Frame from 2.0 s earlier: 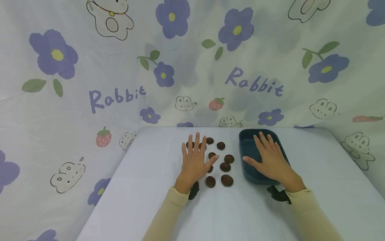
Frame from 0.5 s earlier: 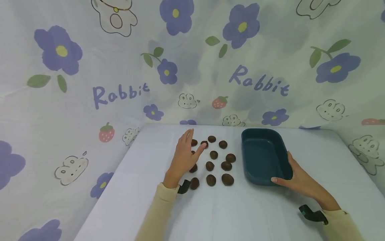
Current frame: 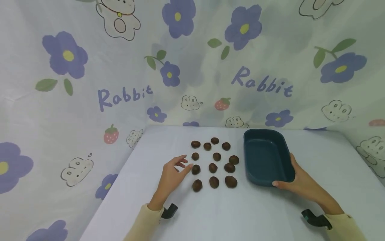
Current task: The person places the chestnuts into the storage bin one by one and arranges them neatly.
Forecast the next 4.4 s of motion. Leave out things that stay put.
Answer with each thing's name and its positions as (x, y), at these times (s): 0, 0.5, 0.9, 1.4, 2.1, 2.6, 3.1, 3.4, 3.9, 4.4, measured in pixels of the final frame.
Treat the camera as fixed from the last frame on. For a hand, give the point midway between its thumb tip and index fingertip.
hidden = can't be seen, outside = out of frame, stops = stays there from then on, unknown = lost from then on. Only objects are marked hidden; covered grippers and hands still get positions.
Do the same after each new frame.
brown chestnut: (197, 185) (197, 185) (197, 185) (198, 184) (213, 172) (230, 166) (245, 162) (254, 162) (268, 164) (274, 168)
left hand: (183, 161) (187, 179) (191, 185) (192, 187) (207, 175) (223, 168) (239, 164) (249, 163) (262, 165) (268, 170)

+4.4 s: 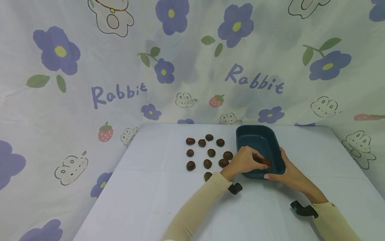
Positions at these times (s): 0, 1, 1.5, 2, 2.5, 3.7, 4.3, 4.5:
brown chestnut: (190, 153) (190, 153) (190, 153) (190, 153) (190, 153) (191, 153) (191, 147) (192, 145)
left hand: (260, 165) (262, 173) (264, 169) (229, 144) (188, 137) (184, 153) (185, 149) (187, 147)

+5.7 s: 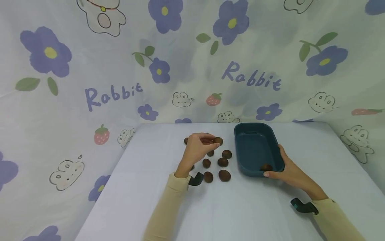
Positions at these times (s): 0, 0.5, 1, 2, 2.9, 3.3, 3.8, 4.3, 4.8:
brown chestnut: (218, 141) (237, 146) (250, 156) (255, 165) (257, 168) stops
left hand: (212, 143) (231, 148) (245, 158) (250, 166) (253, 169) (254, 169) (228, 143) (186, 128) (180, 133)

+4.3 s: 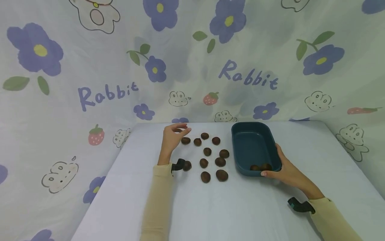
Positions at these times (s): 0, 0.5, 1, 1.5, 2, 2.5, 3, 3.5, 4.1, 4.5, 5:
brown chestnut: (186, 141) (186, 141) (186, 141) (185, 141) (186, 142) (189, 138) (206, 137) (223, 143) (238, 155) (244, 159) (246, 165)
left hand: (183, 128) (177, 133) (178, 137) (179, 141) (179, 144) (182, 139) (198, 139) (216, 146) (232, 157) (238, 161) (239, 167)

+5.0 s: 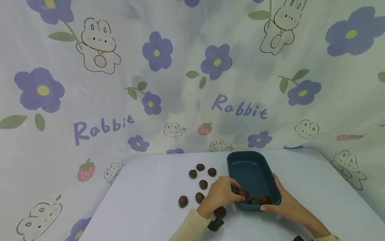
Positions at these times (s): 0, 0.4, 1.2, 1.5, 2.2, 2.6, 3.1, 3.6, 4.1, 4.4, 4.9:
left hand: (237, 197) (237, 198) (239, 202) (239, 202) (222, 178) (194, 160) (188, 163) (186, 168) stops

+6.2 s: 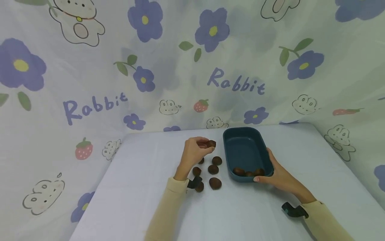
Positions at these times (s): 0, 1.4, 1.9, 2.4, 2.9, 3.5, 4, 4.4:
brown chestnut: (211, 144) (250, 160) (251, 163) stops
left hand: (206, 145) (245, 161) (246, 164) (246, 166) (248, 166) (228, 148) (186, 148) (173, 162)

